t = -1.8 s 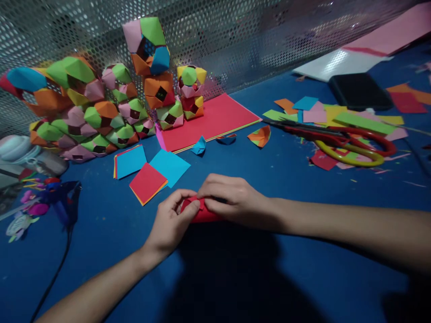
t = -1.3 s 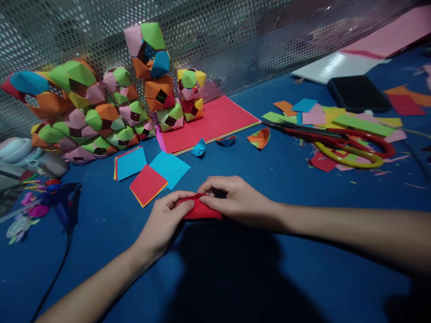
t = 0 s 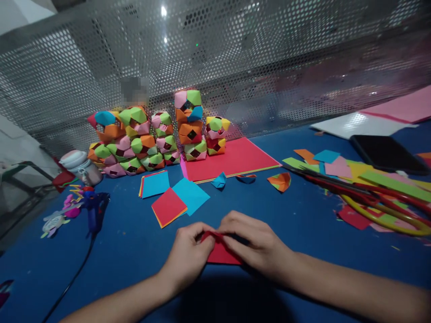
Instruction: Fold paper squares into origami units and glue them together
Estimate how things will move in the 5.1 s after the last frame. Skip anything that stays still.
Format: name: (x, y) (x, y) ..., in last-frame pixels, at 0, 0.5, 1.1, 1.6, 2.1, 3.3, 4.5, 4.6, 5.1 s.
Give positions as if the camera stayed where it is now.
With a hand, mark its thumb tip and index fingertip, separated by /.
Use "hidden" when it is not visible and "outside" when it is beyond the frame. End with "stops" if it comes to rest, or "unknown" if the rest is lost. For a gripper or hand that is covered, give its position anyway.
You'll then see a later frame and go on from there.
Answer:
red folded origami paper: (220, 250) (220, 252) (220, 248) (220, 244) (223, 243) (218, 243) (216, 237) (216, 239) (221, 247)
left hand: (217, 236)/(223, 241) (217, 237)/(224, 239) (221, 238)/(225, 236) (221, 234)/(224, 229) (220, 235)/(221, 228) (217, 229)/(220, 231) (216, 227)/(216, 230) (215, 227)/(216, 231) (218, 236)/(219, 235)
right hand: (226, 235)/(217, 238) (229, 243)/(218, 242) (228, 240)/(217, 237) (230, 234)/(215, 231) (228, 230)/(221, 231) (223, 233)/(219, 224) (224, 222)/(223, 229) (225, 223)/(223, 230) (223, 230)/(221, 235)

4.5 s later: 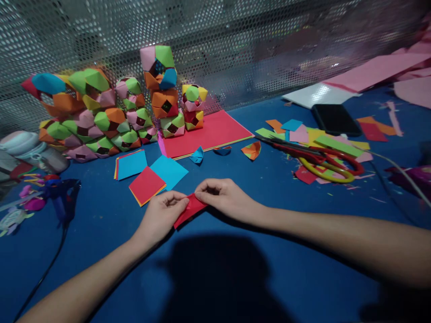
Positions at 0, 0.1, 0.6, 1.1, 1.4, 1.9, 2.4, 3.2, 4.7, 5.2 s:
red folded origami paper: (191, 209) (191, 211) (195, 217) (191, 218) (191, 208) (191, 212) (189, 212) (191, 208) (192, 215) (194, 219)
left hand: (190, 199)/(191, 202) (189, 200)/(191, 204) (192, 207)/(193, 207) (190, 207)/(193, 205) (182, 201)/(190, 199) (184, 207)/(192, 203) (185, 204)/(186, 205) (187, 207)/(184, 205) (192, 205)/(188, 204) (187, 211)/(189, 208)
right hand: (198, 194)/(197, 201) (198, 195)/(197, 201) (197, 201)/(195, 206) (196, 204)/(196, 209) (200, 199)/(199, 204) (198, 202)/(198, 206) (195, 206)/(191, 199) (197, 202)/(196, 197) (197, 203)/(193, 207) (195, 206)/(192, 206)

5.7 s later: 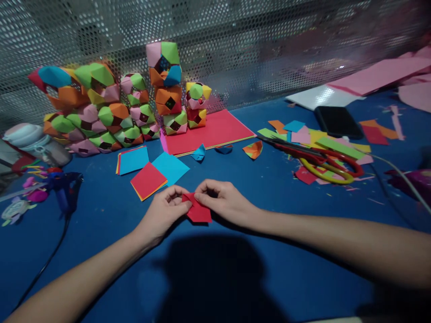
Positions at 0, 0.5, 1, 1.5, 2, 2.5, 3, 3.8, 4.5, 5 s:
red folded origami paper: (197, 210) (195, 212) (196, 212) (194, 203) (190, 198) (185, 200) (180, 204) (180, 204) (182, 207) (182, 208)
left hand: (193, 203)/(190, 197) (192, 201)/(188, 203) (188, 197)/(191, 202) (182, 195)/(184, 198) (183, 194)/(181, 195) (183, 200)/(176, 197) (184, 198)/(178, 197) (183, 198)/(182, 197) stops
right hand: (198, 195)/(197, 201) (195, 201)/(195, 204) (198, 201)/(198, 206) (197, 194)/(197, 198) (196, 186)/(194, 193) (193, 195)/(189, 194) (188, 198)/(190, 199) (186, 197)/(185, 198) (186, 198)/(189, 199) (186, 199)/(188, 201)

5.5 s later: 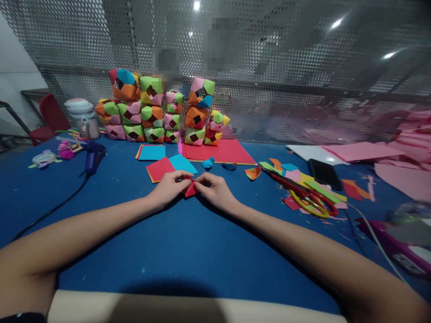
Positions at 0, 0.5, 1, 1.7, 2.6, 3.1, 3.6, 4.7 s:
red folded origami paper: (191, 188) (189, 185) (191, 189) (189, 186) (190, 192) (191, 197) (192, 195) (187, 185)
left hand: (191, 181)/(195, 181) (188, 179)/(189, 176) (191, 183)/(192, 182) (189, 183)/(190, 181) (189, 190)/(192, 186) (192, 193)/(194, 184) (190, 189)/(193, 180) (185, 183)/(186, 181)

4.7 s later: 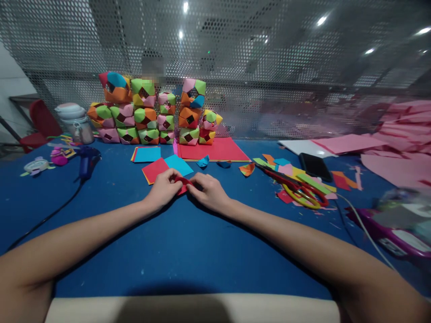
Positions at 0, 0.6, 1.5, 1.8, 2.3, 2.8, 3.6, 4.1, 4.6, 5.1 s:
red folded origami paper: (183, 186) (184, 186) (186, 186) (185, 185) (183, 184) (183, 184) (184, 186) (192, 190) (191, 192) (188, 188)
blue folded origami unit: (203, 162) (203, 162) (203, 162) (203, 162) (203, 160) (198, 182) (202, 184) (203, 190) (198, 195) (193, 195)
left hand: (181, 184)/(182, 182) (185, 182)/(185, 181) (185, 183)/(181, 182) (183, 184)/(179, 181) (182, 185)/(179, 181) (183, 184)/(180, 180) (184, 186)/(181, 183) (194, 190)/(189, 186) (191, 191)/(190, 182) (187, 187)/(188, 184)
right hand: (188, 185)/(189, 188) (191, 182)/(188, 182) (190, 184)/(193, 190) (199, 171)/(197, 174) (201, 161)/(206, 156) (200, 176)/(200, 176) (204, 181)/(204, 181) (203, 184)/(200, 183) (197, 188)/(194, 187) (197, 188)/(196, 187)

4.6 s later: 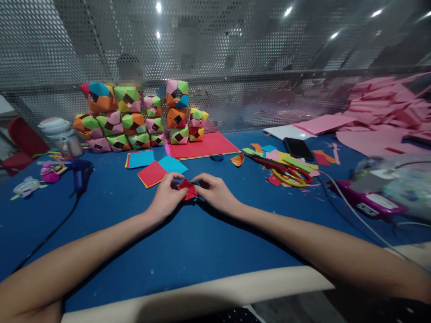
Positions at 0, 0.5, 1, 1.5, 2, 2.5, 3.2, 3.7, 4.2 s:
blue folded origami unit: (195, 192) (190, 193) (190, 195) (190, 197) hidden hidden hidden hidden (191, 200)
left hand: (188, 189)/(186, 181) (184, 186)/(184, 183) (184, 187)/(182, 185) (185, 189)/(183, 186) (185, 191)/(183, 188) (192, 191)/(190, 186) (185, 190)/(185, 190) stops
right hand: (193, 186)/(190, 185) (193, 186)/(193, 185) (194, 186)/(197, 192) (195, 187)/(198, 193) (192, 189)/(195, 194) (195, 189)/(197, 193) (192, 191)/(197, 195) (191, 190)/(194, 197) (193, 188)/(200, 197)

